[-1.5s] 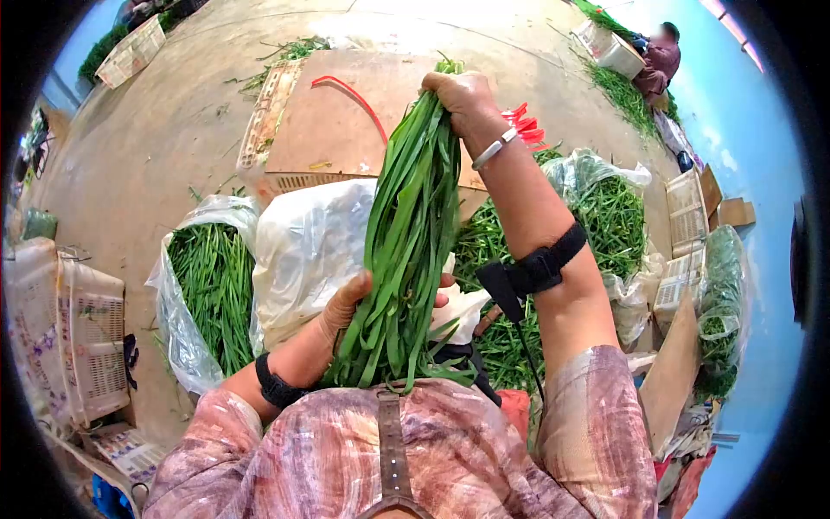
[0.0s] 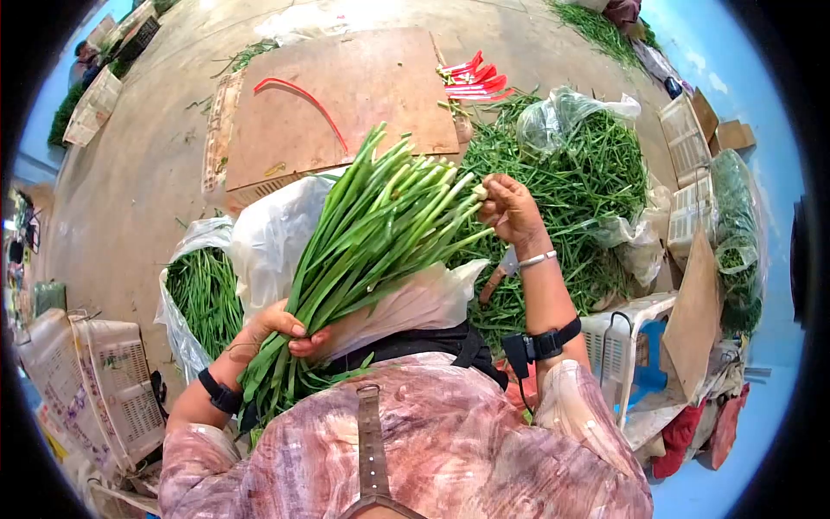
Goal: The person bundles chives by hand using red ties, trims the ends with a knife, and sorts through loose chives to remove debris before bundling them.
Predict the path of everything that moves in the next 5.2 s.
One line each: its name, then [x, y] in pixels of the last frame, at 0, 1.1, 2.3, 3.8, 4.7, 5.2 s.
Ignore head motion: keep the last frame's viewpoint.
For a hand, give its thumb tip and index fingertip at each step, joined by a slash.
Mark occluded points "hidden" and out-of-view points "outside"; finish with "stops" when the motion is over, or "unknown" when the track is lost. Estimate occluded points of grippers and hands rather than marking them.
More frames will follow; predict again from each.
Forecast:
bunch of green chives: [353, 253] [342, 254] [343, 255] [340, 247] [336, 242] [332, 243]
left hand: [301, 329]/[318, 329] [293, 339]/[320, 314] [306, 317]/[329, 305] [300, 322]/[308, 287] [296, 303]/[312, 279] [291, 304]/[311, 284]
right hand: [493, 178]/[486, 177] [456, 200]/[455, 167] [404, 189]/[424, 182] [428, 186]/[432, 172] [445, 197]/[437, 177] [440, 159]/[440, 161]

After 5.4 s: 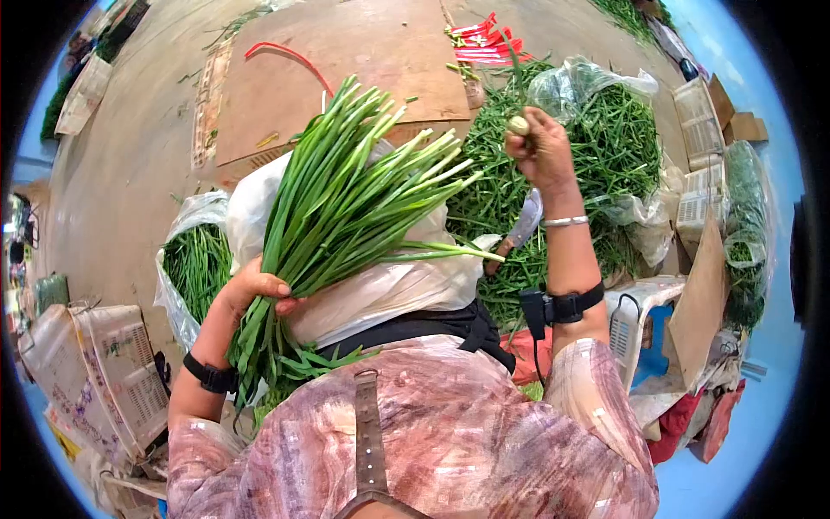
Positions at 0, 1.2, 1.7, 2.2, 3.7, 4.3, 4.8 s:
bunch of green chives: [335, 223] [330, 228] [329, 227] [325, 230] [325, 237] stops
left hand: [288, 288]/[307, 268] [278, 287]/[314, 281] [279, 291]/[308, 289] [291, 301]/[310, 289] [308, 316]/[330, 270] [307, 314]/[335, 268] [302, 317]/[326, 270]
right hand: [528, 109]/[522, 109] [465, 138]/[450, 125] [581, 148]/[566, 140] [486, 201]/[478, 203] [386, 163]/[390, 145] [400, 137]/[409, 127] [408, 139]/[408, 116]

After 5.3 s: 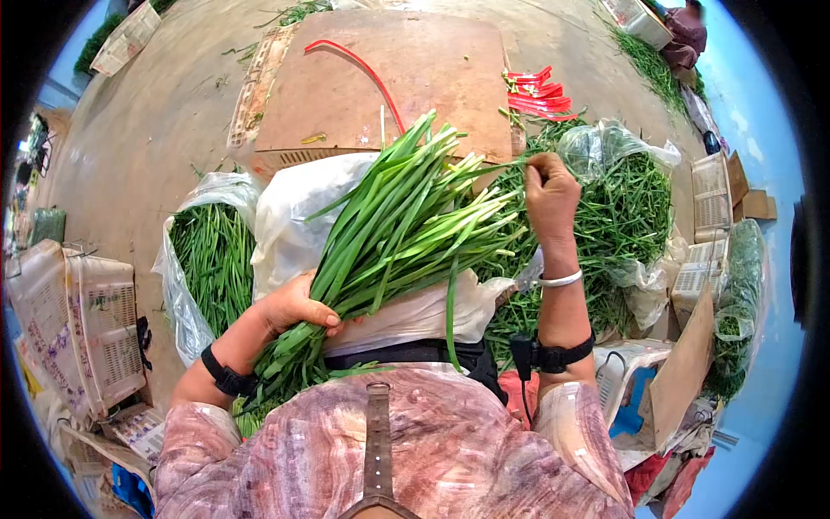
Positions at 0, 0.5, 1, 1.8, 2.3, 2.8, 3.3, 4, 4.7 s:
left hand: [337, 321]/[359, 287] [339, 320]/[364, 287] [333, 321]/[360, 285] [337, 315]/[365, 279] [333, 313]/[362, 280] [330, 311]/[359, 286] [336, 319]/[357, 284] [341, 326]/[360, 277] [334, 320]/[354, 260]
right hand: [531, 162]/[532, 159] [509, 154]/[518, 141] [467, 138]/[476, 139] [445, 210]/[450, 197] [423, 217]/[429, 201] [484, 161]/[478, 170] [430, 171]/[439, 153] [460, 139]/[468, 142] [632, 152]/[643, 148]

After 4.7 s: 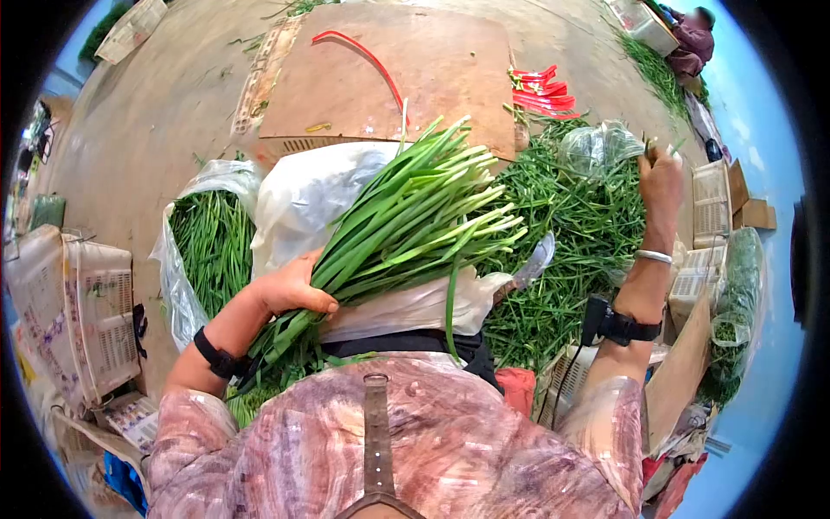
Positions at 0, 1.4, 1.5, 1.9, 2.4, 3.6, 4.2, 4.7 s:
bunch of green chives: [379, 236] [357, 233] [358, 233] [357, 232] [350, 231] [369, 227] [370, 228] hidden
left hand: [334, 306]/[356, 247] [314, 288]/[355, 263] [314, 290]/[356, 265] [315, 286]/[355, 261] [313, 282]/[354, 264] [315, 288]/[353, 270] [317, 290]/[353, 271] unknown
right hand: [635, 151]/[645, 148] [444, 214]/[428, 193] [457, 224]/[445, 210] [436, 183]/[435, 169] [375, 201]/[374, 190] [557, 157]/[559, 153] [492, 132]/[491, 135] [591, 178]/[599, 178]

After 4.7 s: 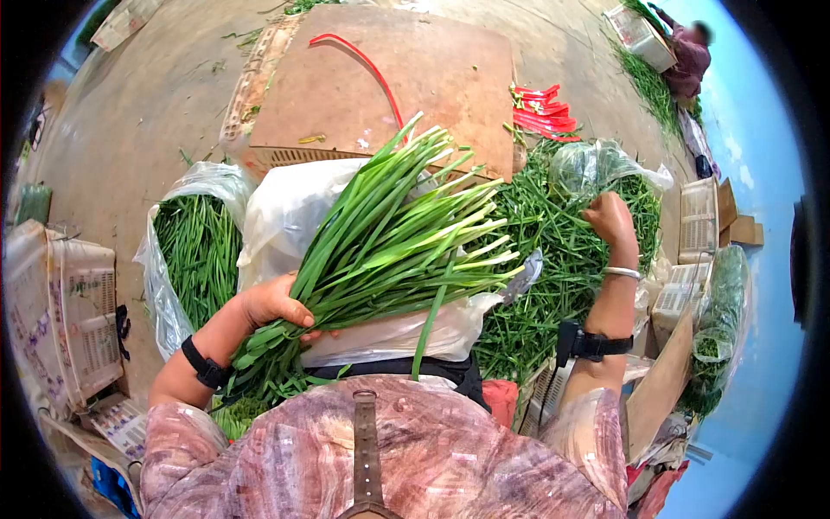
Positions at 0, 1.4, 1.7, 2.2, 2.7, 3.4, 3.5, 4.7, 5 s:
bunch of green chives: hidden [371, 263] [370, 264] [379, 269] [387, 289] [394, 318] [381, 311] [310, 263] [308, 259]
right hand: [585, 203]/[594, 203] [509, 171]/[501, 162] [567, 170]/[561, 157] [470, 175]/[456, 181] [595, 178]/[593, 169] [555, 184]/[539, 176] [584, 195]/[562, 184] [455, 242]/[452, 218] [429, 244]/[428, 219]

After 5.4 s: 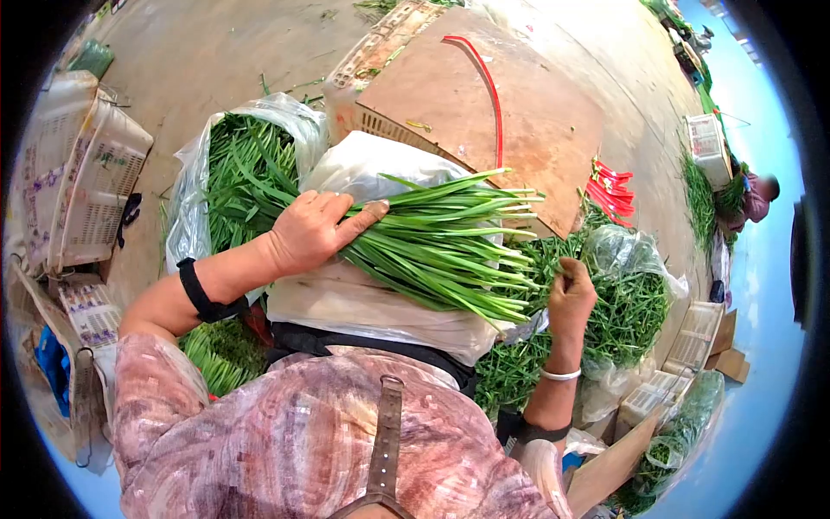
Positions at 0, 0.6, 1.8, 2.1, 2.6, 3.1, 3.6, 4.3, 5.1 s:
bunch of green chives: [386, 234] [358, 206] [638, 243] [650, 257] [650, 288] [652, 318] [657, 265] [563, 140] [568, 143]
left hand: [345, 225]/[381, 201] [348, 196]/[404, 138] [554, 222]/[533, 205] [594, 252]/[586, 230] [601, 271]/[602, 264] [551, 215]/[552, 220] [575, 232]/[574, 238] [547, 183]/[561, 198] [557, 211]/[560, 214]
right hand: [560, 272]/[563, 259] [408, 242]/[440, 146] [678, 237]/[672, 213] [667, 248]/[663, 227] [672, 281]/[669, 260] [680, 319]/[680, 303] [689, 261]/[684, 234] [592, 134]/[580, 145] [603, 183]/[600, 184]

